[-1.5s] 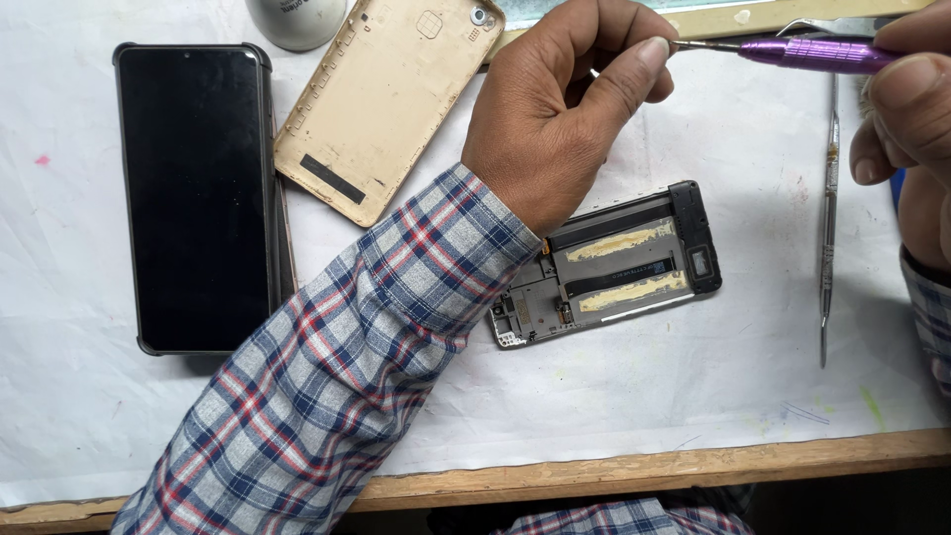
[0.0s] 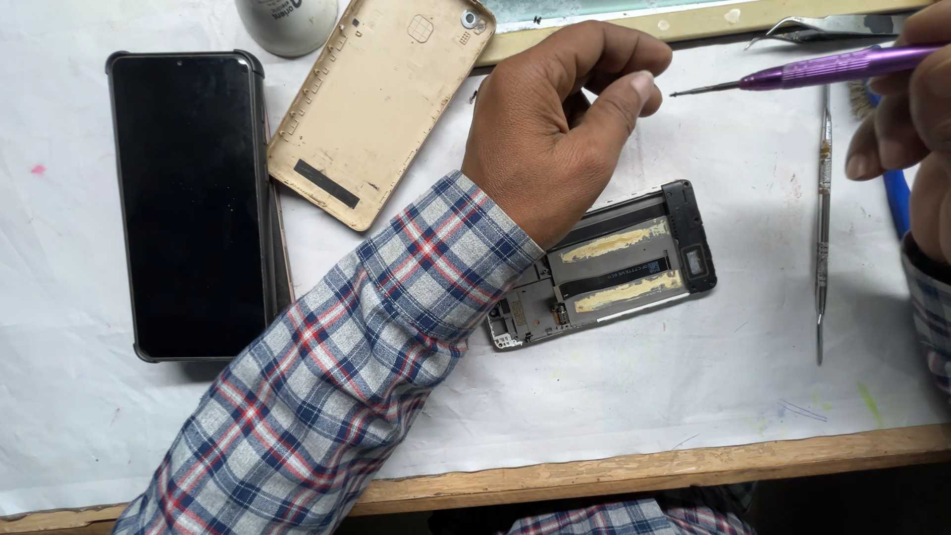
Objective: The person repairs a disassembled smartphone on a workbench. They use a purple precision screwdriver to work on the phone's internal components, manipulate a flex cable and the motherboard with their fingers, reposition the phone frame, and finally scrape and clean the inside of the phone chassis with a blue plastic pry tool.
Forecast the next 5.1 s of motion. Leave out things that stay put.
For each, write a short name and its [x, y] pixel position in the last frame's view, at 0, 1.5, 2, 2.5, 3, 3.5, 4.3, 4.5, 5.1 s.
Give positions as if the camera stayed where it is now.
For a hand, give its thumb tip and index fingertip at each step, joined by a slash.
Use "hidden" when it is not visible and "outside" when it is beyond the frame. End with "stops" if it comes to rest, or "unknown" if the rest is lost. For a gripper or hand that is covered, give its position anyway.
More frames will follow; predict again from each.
purple precision screwdriver: [832, 67] [859, 233] [854, 226] [848, 225] [848, 220] [846, 225] [840, 226] [842, 226] [841, 211]
disassembled phone chassis: [600, 265] [598, 239] [599, 240] [597, 243] [595, 241] [574, 244] stops
left hand: [641, 80]/[656, 63] [648, 251]/[668, 132] [652, 252]/[661, 147] [653, 255]/[661, 146] [670, 258]/[670, 149] [792, 269]/[760, 221] [784, 275]/[764, 220] [791, 268]/[769, 223] [709, 229]/[725, 183]
right hand: [938, 100]/[889, 97] [833, 249]/[843, 234] [820, 241]/[830, 216] [809, 247]/[819, 213] [778, 249]/[822, 220] [769, 263]/[794, 219] [777, 252]/[827, 205] [770, 256]/[815, 195] [772, 242]/[812, 191]

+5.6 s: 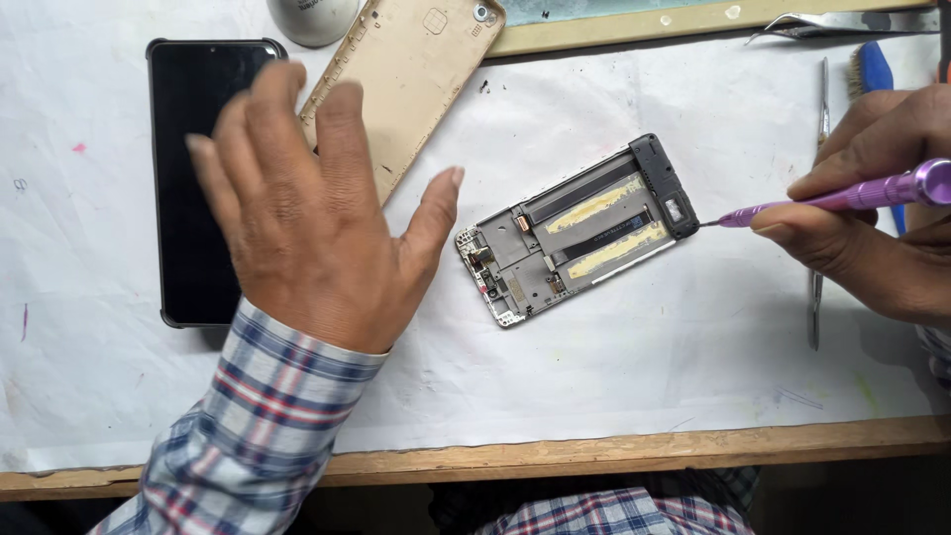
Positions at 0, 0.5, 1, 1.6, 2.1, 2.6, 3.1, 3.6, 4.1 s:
purple precision screwdriver: [837, 201] [831, 200] [834, 200] [836, 208] [836, 209] [804, 210] [798, 210] [795, 217] [814, 216]
left hand: [448, 180]/[343, 97] [536, 177]/[459, 78] [771, 242]/[752, 199] [777, 237]/[760, 199] [683, 203]/[702, 173] [744, 247]/[740, 204] [748, 249]/[739, 202] [739, 251]/[731, 214] [654, 237]/[678, 178]
right hand: [757, 222]/[796, 192] [755, 222]/[792, 191] [765, 228]/[811, 167] [807, 247]/[801, 200] [776, 234]/[814, 185] [748, 239]/[787, 176] [766, 235]/[786, 182] [765, 251]/[769, 194] [757, 242]/[764, 217]

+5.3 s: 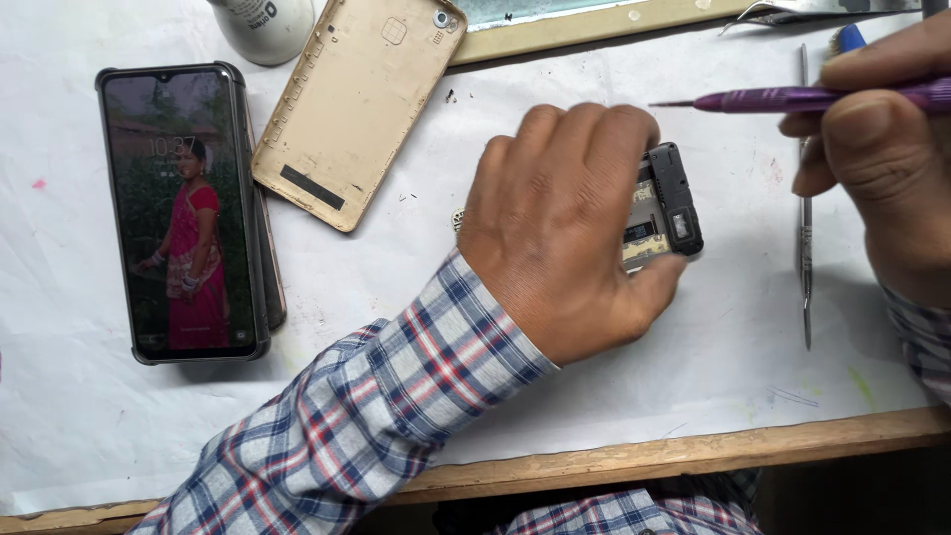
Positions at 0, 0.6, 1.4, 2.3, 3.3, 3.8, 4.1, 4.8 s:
purple precision screwdriver: [810, 100] [810, 117] [808, 146] [791, 135] [759, 88] [725, 95] stops
disassembled phone chassis: [582, 227] [582, 252] [582, 252] [582, 252] [592, 251] [623, 263] [623, 265] [604, 255]
blue plastic brush: [853, 42] [853, 42] [853, 42] [853, 42] [853, 42] [853, 42] [853, 42] [868, 100]
left hand: [655, 259]/[642, 146] [502, 46]/[484, 8] [470, 46]/[471, 25] [569, 111]/[554, 113] [616, 290]/[587, 202] [677, 228]/[561, 176] [616, 198]/[565, 161] [632, 206]/[639, 110]
right hand: [868, 132]/[855, 100] [809, 123]/[811, 76] [782, 150]/[793, 100] [773, 133]/[788, 93] [765, 98]/[779, 70] [803, 73]/[831, 54] [879, 117]/[915, 108] [840, 120]/[850, 106]

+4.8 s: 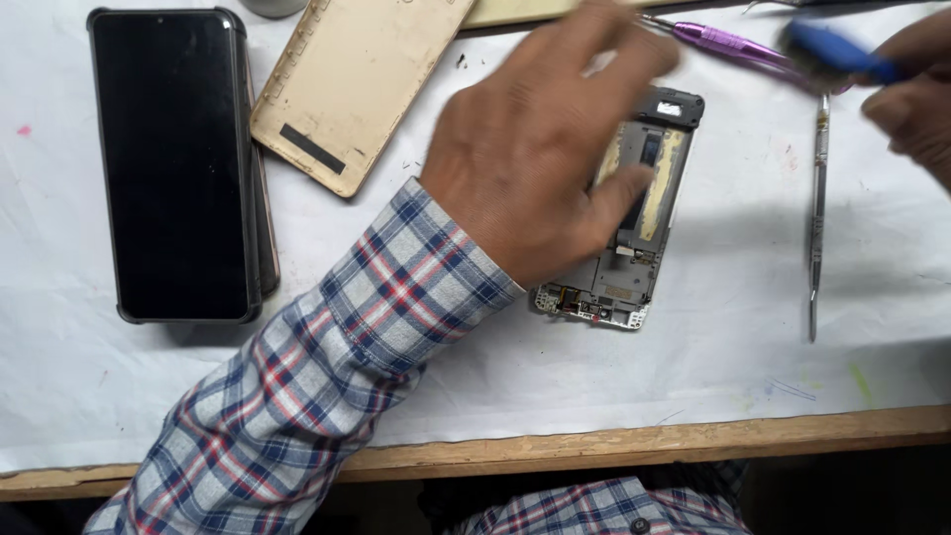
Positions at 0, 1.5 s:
disassembled phone chassis: [617, 208] [598, 182]
blue plastic brush: [892, 70] [727, 211]
left hand: [645, 167]/[662, 59] [624, 294]/[647, 159]
right hand: [854, 104]/[865, 92] [775, 232]/[764, 211]

